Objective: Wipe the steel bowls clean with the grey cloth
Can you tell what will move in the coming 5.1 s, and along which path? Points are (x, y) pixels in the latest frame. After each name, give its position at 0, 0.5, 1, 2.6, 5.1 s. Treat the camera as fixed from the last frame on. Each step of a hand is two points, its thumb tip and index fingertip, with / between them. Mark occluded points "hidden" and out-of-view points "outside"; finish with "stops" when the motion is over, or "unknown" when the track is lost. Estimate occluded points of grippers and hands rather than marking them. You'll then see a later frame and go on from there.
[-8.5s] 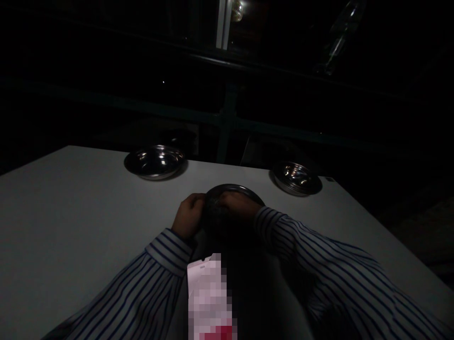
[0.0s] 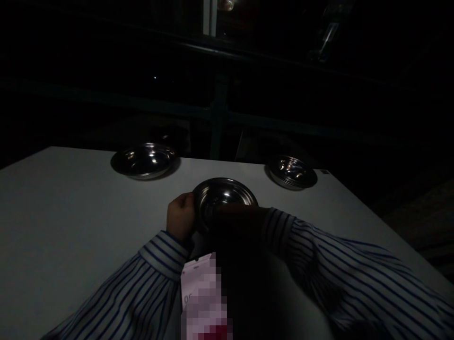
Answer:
right hand: (212, 221)/(212, 216) (216, 201)/(212, 200) (224, 209)/(219, 210) (214, 218)/(209, 219) (219, 227)/(212, 227)

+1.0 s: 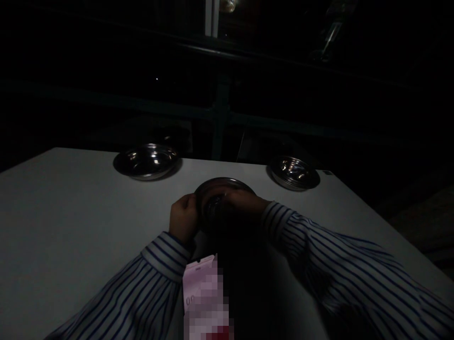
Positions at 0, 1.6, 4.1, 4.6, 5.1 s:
right hand: (225, 209)/(221, 210) (215, 218)/(211, 219) (220, 227)/(213, 227) (221, 202)/(218, 199) (211, 218)/(207, 221)

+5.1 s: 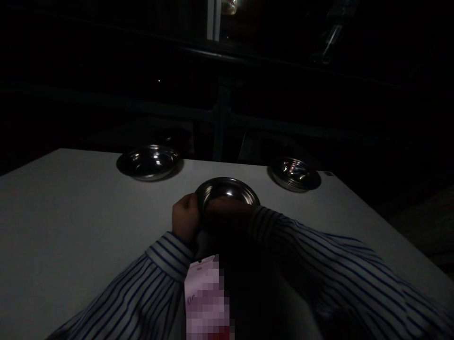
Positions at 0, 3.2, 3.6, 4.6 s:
grey cloth: hidden (221, 207) (206, 203) (208, 200)
right hand: (212, 219)/(208, 222) (232, 220)/(227, 217) (208, 204)/(204, 205) (215, 199)/(211, 197)

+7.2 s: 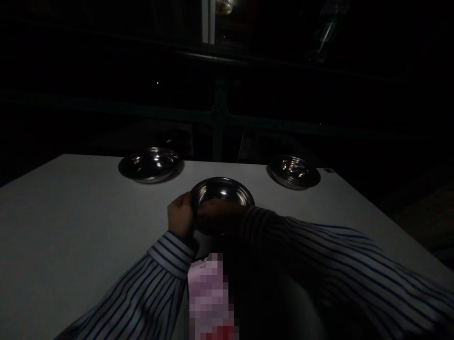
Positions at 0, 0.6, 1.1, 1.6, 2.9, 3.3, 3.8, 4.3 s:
steel bowl: (223, 205) (221, 204) (219, 201) (222, 198) (219, 201) (220, 198) (217, 196) (215, 196)
grey cloth: hidden hidden (197, 203) (209, 186) (213, 210) (199, 201) (208, 191) hidden
left hand: (191, 193)/(197, 194) (189, 193)/(195, 196) (183, 189)/(191, 205) (192, 191)/(198, 202) (188, 191)/(191, 190) stops
right hand: (206, 220)/(203, 219) (204, 218)/(200, 220) (195, 202)/(196, 209) (211, 181)/(208, 178) (221, 215)/(220, 216) (202, 204)/(197, 201) (212, 195)/(206, 189) unknown

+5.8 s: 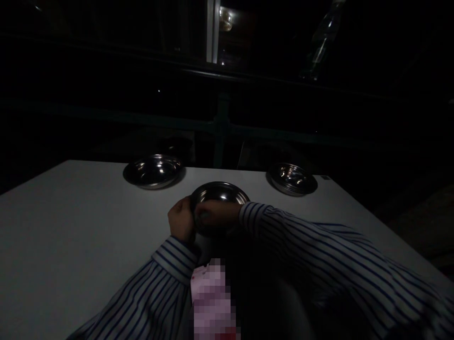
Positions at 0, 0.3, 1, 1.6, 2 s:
grey cloth: (203, 216) (208, 216) (209, 210) (211, 205) (197, 194)
right hand: (202, 222)/(195, 219) (215, 225)/(211, 225) unknown

